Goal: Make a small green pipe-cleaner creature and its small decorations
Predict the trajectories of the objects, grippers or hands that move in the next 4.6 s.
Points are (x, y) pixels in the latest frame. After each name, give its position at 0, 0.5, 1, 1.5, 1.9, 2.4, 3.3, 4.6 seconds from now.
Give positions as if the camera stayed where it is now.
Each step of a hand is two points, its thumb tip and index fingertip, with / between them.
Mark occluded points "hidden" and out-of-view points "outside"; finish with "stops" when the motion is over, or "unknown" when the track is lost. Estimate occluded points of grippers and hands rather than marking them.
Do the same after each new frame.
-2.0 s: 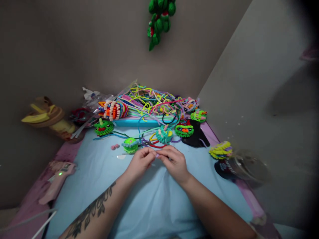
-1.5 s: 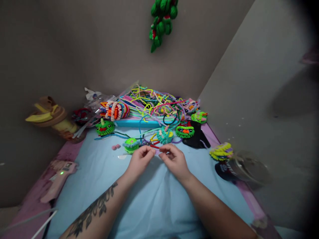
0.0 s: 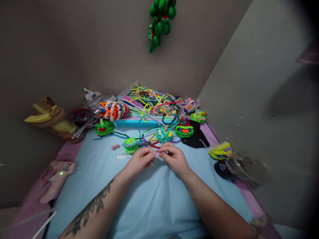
small lilac pipe-cleaner coil: (158, 155) (157, 157) (134, 163) (129, 167) stops
left hand: (158, 153)/(154, 159) (158, 156)/(156, 162) (133, 162)/(130, 167) (118, 163)/(119, 167) (132, 161)/(131, 163) (133, 142)/(130, 149) (104, 138)/(108, 139) (124, 148)/(127, 150)
right hand: (159, 153)/(157, 152) (158, 155)/(158, 157) (164, 147)/(164, 146) (162, 150)/(172, 156) (184, 138)/(188, 151) (175, 139)/(177, 140) (155, 122)/(153, 119) (152, 143)/(148, 145)

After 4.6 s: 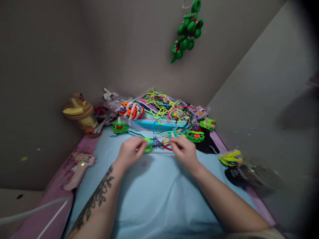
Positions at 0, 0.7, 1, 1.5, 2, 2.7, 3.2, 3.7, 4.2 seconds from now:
long lilac pipe cleaner: (140, 133) (138, 161) (137, 163) (133, 163) (136, 163) (142, 168) (142, 168) (141, 169) (137, 165)
left hand: (146, 145)/(147, 147) (158, 156)/(161, 156) (159, 156)/(161, 158) (160, 160)/(159, 162) (163, 159)/(164, 161) (168, 157)/(168, 162) (169, 158)/(168, 167) (170, 159)/(169, 165) (165, 161)/(166, 163)
right hand: (172, 143)/(168, 144) (176, 152)/(172, 153) (173, 156)/(168, 155) (166, 160)/(164, 162) (170, 158)/(167, 161) (172, 157)/(172, 158) (173, 161)/(171, 162) (175, 158)/(173, 161) (170, 159)/(167, 161)

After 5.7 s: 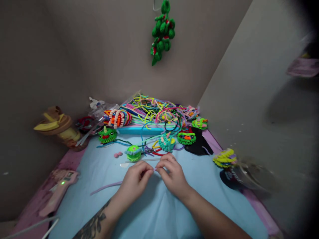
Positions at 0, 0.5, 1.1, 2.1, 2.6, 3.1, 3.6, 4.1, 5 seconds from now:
long lilac pipe cleaner: (121, 183) (117, 192) (119, 186) (156, 169) (143, 173) (131, 177) (119, 181) (117, 183) (119, 187)
left hand: (152, 170)/(152, 176) (158, 171)/(153, 176) (151, 171)/(152, 175) (159, 172)/(157, 176) (158, 173)/(162, 173) (158, 174)/(157, 177) (150, 170)/(150, 172) (151, 172)/(152, 171) (152, 171)/(153, 175)
right hand: (158, 167)/(157, 171) (157, 168)/(159, 171) (159, 166)/(156, 169) (157, 170)/(158, 171) (157, 171)/(157, 174) (158, 174)/(159, 173) (156, 168)/(152, 169) stops

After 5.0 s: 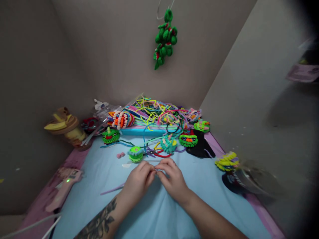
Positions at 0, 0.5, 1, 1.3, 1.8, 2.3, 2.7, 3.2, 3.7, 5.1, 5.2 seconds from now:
long lilac pipe cleaner: (122, 187) (119, 193) (158, 176) (159, 172) (159, 172) (121, 186) (123, 182) (120, 190) (157, 169) stops
left hand: (153, 172)/(154, 175) (154, 173)/(157, 173) (163, 180)/(157, 183) (162, 174)/(159, 175) (159, 171)/(158, 178) (153, 173)/(153, 175) (151, 174)/(152, 176) (151, 170)/(153, 174) (160, 172)/(156, 172) (157, 171)/(158, 174) (157, 172)/(159, 173)
right hand: (158, 171)/(154, 170) (160, 170)/(158, 173) (160, 173)/(160, 176) (160, 169)/(160, 173) (159, 171)/(157, 172) (158, 171)/(153, 168) (156, 173)/(152, 173) (159, 168)/(157, 172) (160, 168)/(160, 174) (158, 168)/(156, 166) (158, 167)/(157, 170)

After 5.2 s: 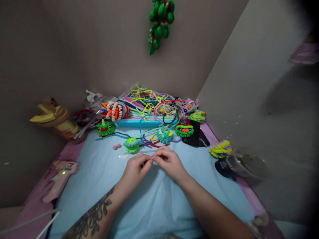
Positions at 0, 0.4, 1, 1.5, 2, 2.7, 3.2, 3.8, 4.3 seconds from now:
long lilac pipe cleaner: (153, 158) (156, 160) (157, 162) (154, 153) (154, 159) (123, 164) (132, 155) (150, 151) (150, 153)
left hand: (153, 161)/(155, 162) (155, 160)/(154, 166) (157, 163)/(159, 168) (154, 156)/(153, 163) (156, 160)/(153, 168) (120, 163)/(119, 168) (130, 153)/(129, 160) (148, 149)/(150, 151) (150, 153)/(151, 155)
right hand: (153, 156)/(153, 159) (156, 153)/(158, 157) (157, 160)/(160, 164) (158, 151)/(154, 150) (154, 157)/(157, 160) (154, 157)/(152, 157) (146, 161)/(145, 154) (156, 152)/(156, 156) (156, 151)/(157, 154)

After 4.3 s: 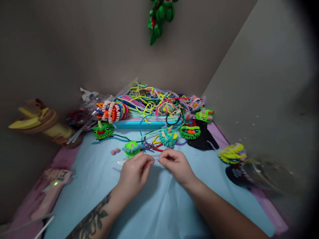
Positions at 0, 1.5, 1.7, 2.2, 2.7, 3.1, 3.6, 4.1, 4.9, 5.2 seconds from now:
long lilac pipe cleaner: (152, 161) (148, 166) (153, 169) (152, 164) (122, 170) (122, 170) (126, 165) (125, 164) (126, 156) (131, 157)
red and yellow scissors: (155, 146) (155, 146) (155, 146) (155, 146) (155, 146) (155, 146) (155, 146) (155, 147) (181, 145) (152, 203)
left hand: (151, 162)/(153, 164) (147, 166)/(151, 168) (150, 169)/(154, 172) (148, 167)/(153, 163) (121, 168)/(121, 173) (119, 169)/(120, 174) (124, 165)/(125, 170) (121, 166)/(124, 169) (122, 160)/(125, 163) (127, 161)/(129, 164)
right hand: (158, 159)/(160, 162) (164, 159)/(160, 163) (166, 159)/(163, 162) (161, 159)/(160, 161) (157, 159)/(154, 159) (153, 169)/(150, 169) (163, 154)/(159, 156) (162, 142)/(161, 142) (184, 157)/(190, 161) (161, 205)/(149, 225)

